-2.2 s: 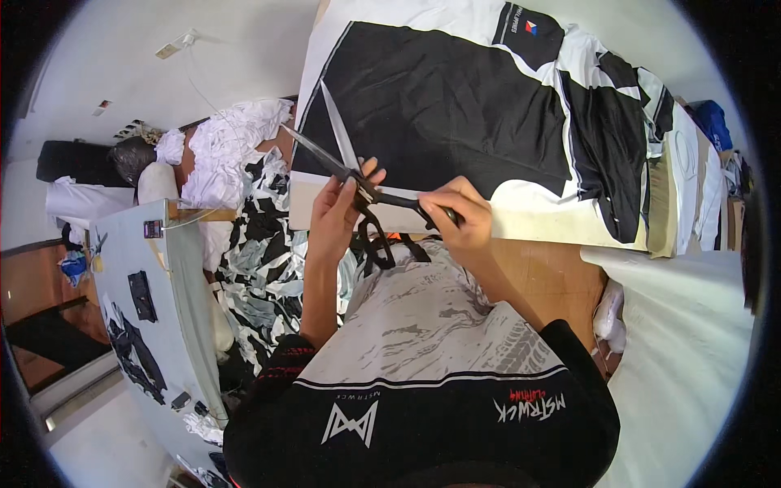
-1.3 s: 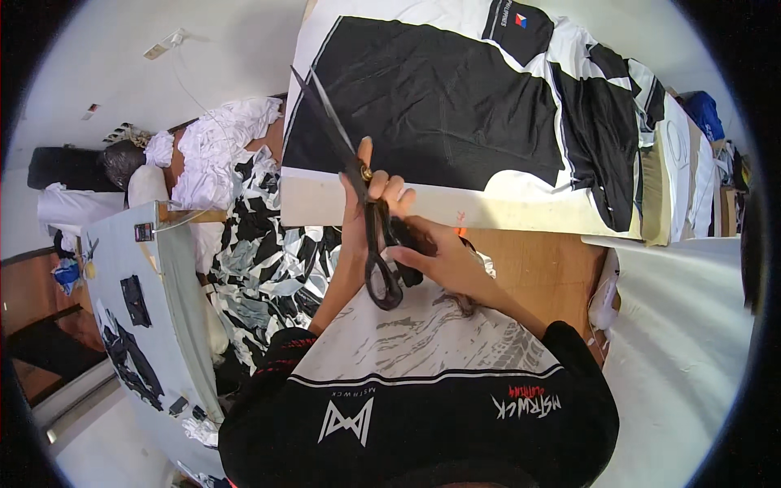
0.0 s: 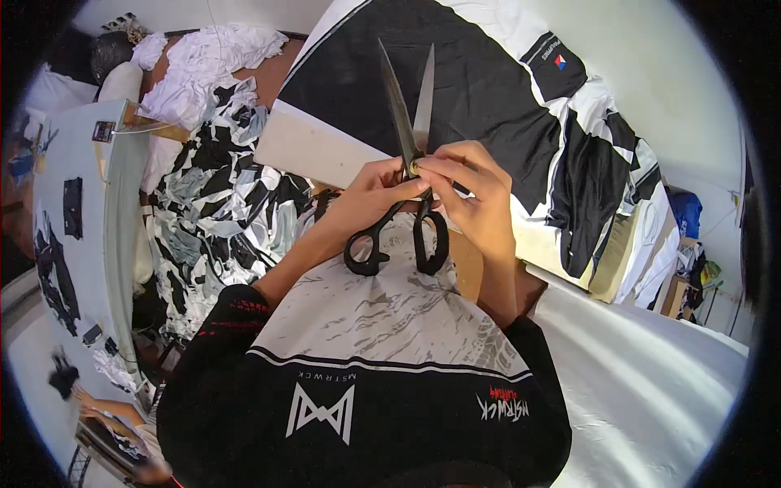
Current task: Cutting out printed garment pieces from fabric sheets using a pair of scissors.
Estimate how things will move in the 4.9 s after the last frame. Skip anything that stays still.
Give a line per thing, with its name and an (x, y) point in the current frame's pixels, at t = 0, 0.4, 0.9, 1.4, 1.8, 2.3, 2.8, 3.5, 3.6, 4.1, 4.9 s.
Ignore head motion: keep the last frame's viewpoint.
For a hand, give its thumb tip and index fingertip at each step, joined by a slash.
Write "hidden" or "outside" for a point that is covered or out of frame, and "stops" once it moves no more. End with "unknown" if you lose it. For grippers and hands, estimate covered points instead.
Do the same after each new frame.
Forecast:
large black-handled tailor's scissors: (414, 165) (414, 158) (421, 158) (379, 132) (371, 113) (374, 130) (377, 136) (377, 132) (368, 129) (349, 120) (475, 164)
left hand: (424, 181)/(433, 175) (427, 175)/(432, 169) (432, 175)/(436, 171) (393, 129)/(400, 124) (384, 114)/(387, 97) (392, 138)/(393, 127) (388, 148)/(396, 139) (392, 137)/(397, 131) (380, 130)/(386, 121) (362, 117)/(363, 110) (352, 187)/(328, 152)
right hand: (431, 174)/(425, 160) (422, 165)/(426, 156) (430, 166)/(427, 150) (404, 205)/(421, 191) (370, 210)/(380, 180) (378, 212)/(416, 159) (386, 145)/(388, 127) (388, 144)/(400, 141) (387, 169)/(404, 156) (382, 189)/(387, 159) (445, 190)/(459, 197)

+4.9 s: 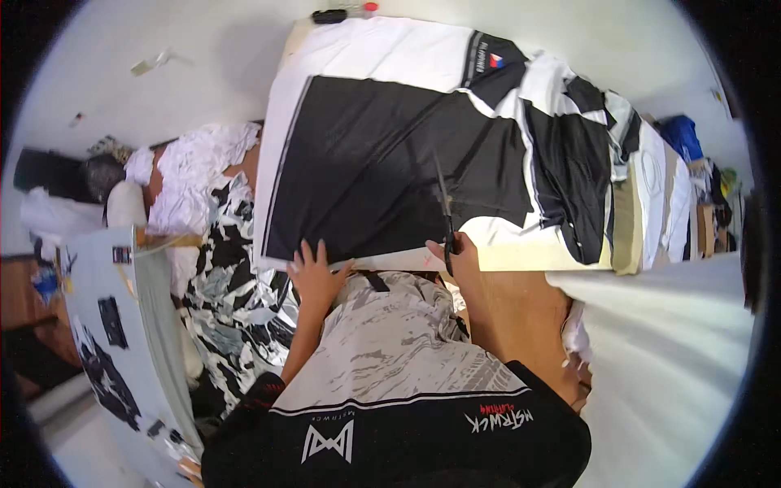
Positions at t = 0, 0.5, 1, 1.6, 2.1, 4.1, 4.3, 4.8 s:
large black-handled tailor's scissors: (447, 207) (520, 162) (542, 111) (542, 98) (564, 173) (512, 247) stops
black-and-white printed fabric sheet: (439, 146) (472, 147) (473, 123) (490, 127) (489, 131) (475, 162) (478, 165) (475, 172)
left hand: (349, 265)/(319, 241) (309, 152)/(294, 133) (382, 75)/(372, 56) (404, 60)/(393, 42) (352, 86)/(338, 71) (488, 240)/(497, 229) (486, 242)/(495, 231) (482, 246)/(490, 235)
right hand: (426, 243)/(445, 242) (500, 189)/(526, 189) (531, 130)/(545, 135) (538, 117)/(553, 119) (556, 198)/(570, 196) (503, 291)/(502, 307) (495, 297)/(498, 311) (498, 293)/(494, 306)

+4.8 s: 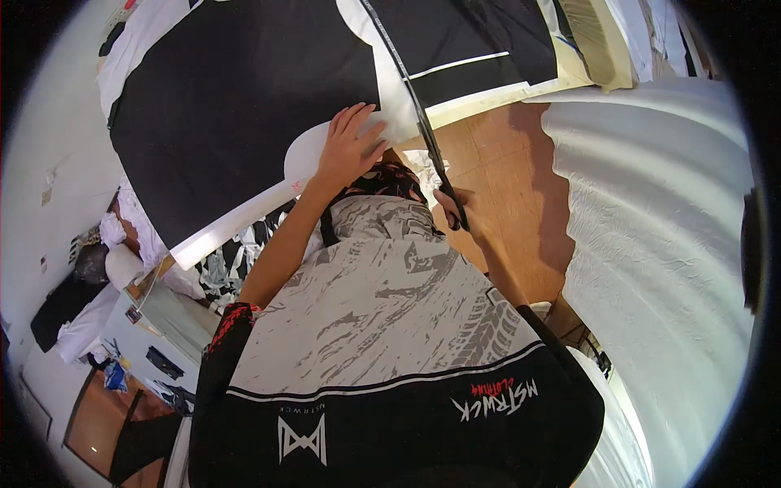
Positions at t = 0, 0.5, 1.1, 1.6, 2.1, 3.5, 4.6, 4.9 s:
large black-handled tailor's scissors: (426, 129) (426, 141) (425, 145) (427, 148) (423, 143) (380, 91) (376, 59) (376, 62)
black-and-white printed fabric sheet: (305, 67) (308, 82) (306, 86) (307, 82) (307, 83) (292, 48) (299, 54) (299, 54)
left hand: (384, 144)/(386, 125) (381, 154)/(383, 136) (378, 165)/(380, 148) (376, 167)/(379, 149) (375, 170)/(378, 150) (362, 169)/(365, 146) (369, 176)/(372, 153) (370, 176)/(372, 151)
right hand: (435, 196)/(442, 210) (429, 202)/(439, 218) (428, 197)/(436, 213) (427, 191)/(434, 207) (419, 179)/(427, 198) (379, 126)/(396, 148) (375, 95)/(400, 120) (375, 101)/(398, 125)

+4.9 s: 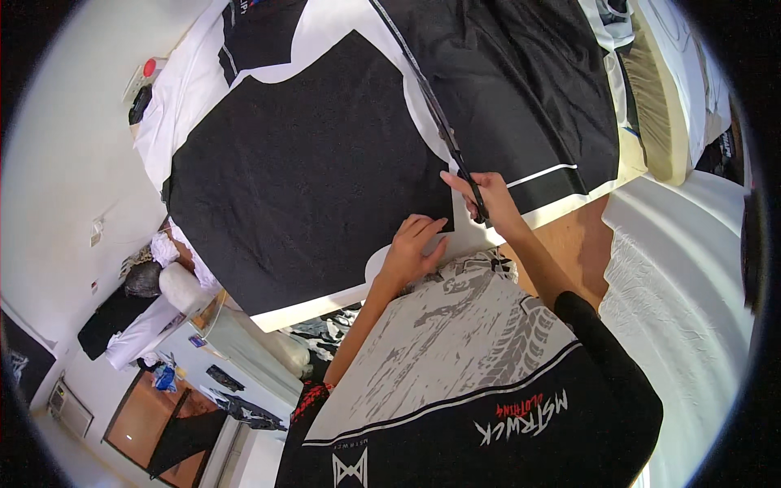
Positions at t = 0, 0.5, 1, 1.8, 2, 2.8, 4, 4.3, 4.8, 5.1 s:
large black-handled tailor's scissors: (447, 134) (441, 119) (440, 117) (426, 85) (429, 88) (418, 64) (507, 158) (518, 173) (477, 170) (366, 165)
black-and-white printed fabric sheet: (364, 117) (365, 116) (364, 116) (364, 113) (364, 113) (358, 99) (345, 127) (351, 146) (337, 161) (346, 136)
left hand: (443, 241)/(445, 220) (444, 241)/(447, 220) (446, 241)/(448, 221) (447, 242)/(450, 221) (447, 243)/(450, 222) (446, 244)/(449, 223) (353, 260)/(304, 245) (359, 278)/(304, 265) (286, 264)/(247, 266) (262, 248)/(234, 248)
right hand: (449, 178)/(470, 200) (442, 157)/(464, 182) (440, 151)/(460, 178) (427, 116)/(450, 145) (429, 122)/(451, 148) (413, 90)/(440, 117) (499, 200)/(533, 187) (508, 218)/(542, 205) (469, 220)/(498, 211) (386, 216)/(416, 195)

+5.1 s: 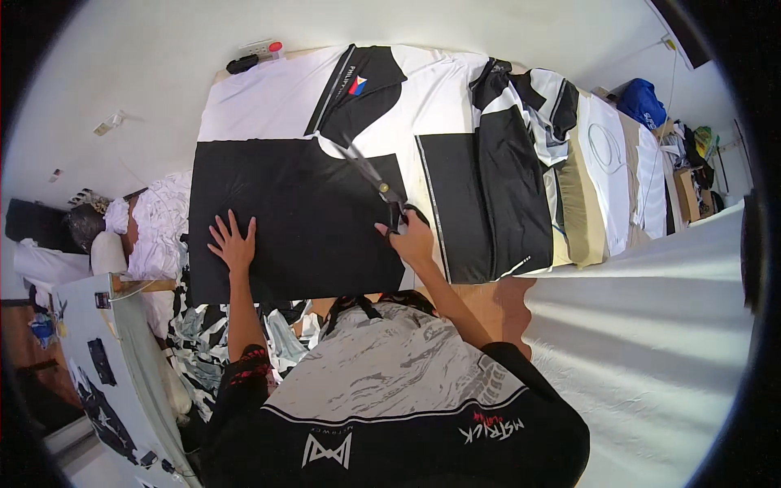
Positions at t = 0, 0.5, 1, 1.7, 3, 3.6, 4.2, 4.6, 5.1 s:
large black-handled tailor's scissors: (384, 189) (387, 234) (458, 203) (437, 158) (416, 158) (408, 158) (393, 160) (390, 164) (397, 172)
black-and-white printed fabric sheet: (366, 179) (365, 182) (361, 178) (386, 186) (381, 188) (378, 189) (363, 184) (360, 177) (367, 171)
left hand: (255, 225)/(230, 211) (250, 232)/(215, 233) (406, 201)/(398, 184) (405, 189)/(397, 170) (402, 191)/(395, 176) (405, 191)/(398, 176) (394, 191)/(383, 178) (381, 197)/(371, 183) (379, 198)/(370, 185)
right hand: (381, 228)/(405, 225) (393, 271)/(413, 250) (476, 220)/(493, 227) (462, 167)/(476, 163) (443, 162)/(457, 153) (432, 164)/(450, 155) (418, 167)/(436, 162) (413, 173)/(431, 173) (418, 185)/(434, 190)

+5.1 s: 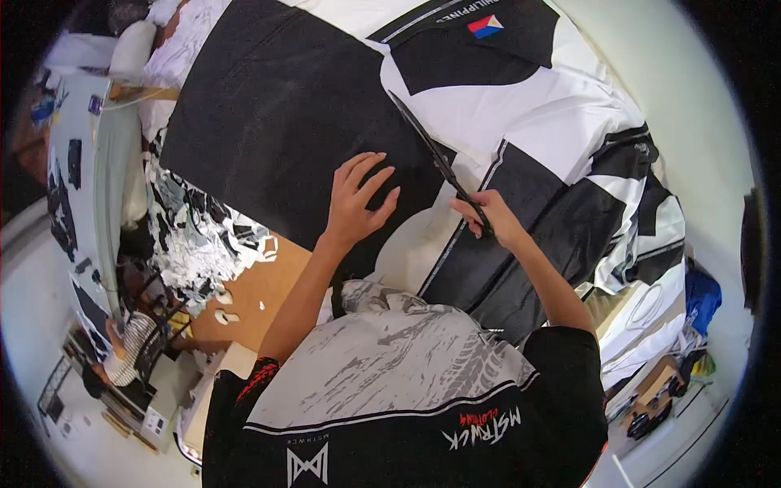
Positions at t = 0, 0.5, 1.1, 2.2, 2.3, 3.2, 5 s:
large black-handled tailor's scissors: (443, 165) (458, 181) (446, 188) (420, 183) (421, 182) (454, 178) (460, 118)
black-and-white printed fabric sheet: (403, 146) (434, 156) (434, 155) (438, 157) (439, 158) (431, 158) (419, 143)
left hand: (393, 190)/(391, 171) (394, 176)/(399, 159) (401, 125)/(406, 112) (418, 97)/(423, 82) (419, 98)/(423, 83) (421, 108)/(415, 74) (401, 103)/(384, 62)
right hand: (452, 202)/(465, 218) (456, 219)/(471, 237) (435, 226)/(450, 249) (397, 215)/(403, 243) (396, 212)/(402, 240) (450, 218)/(456, 243) (476, 163)/(499, 172)

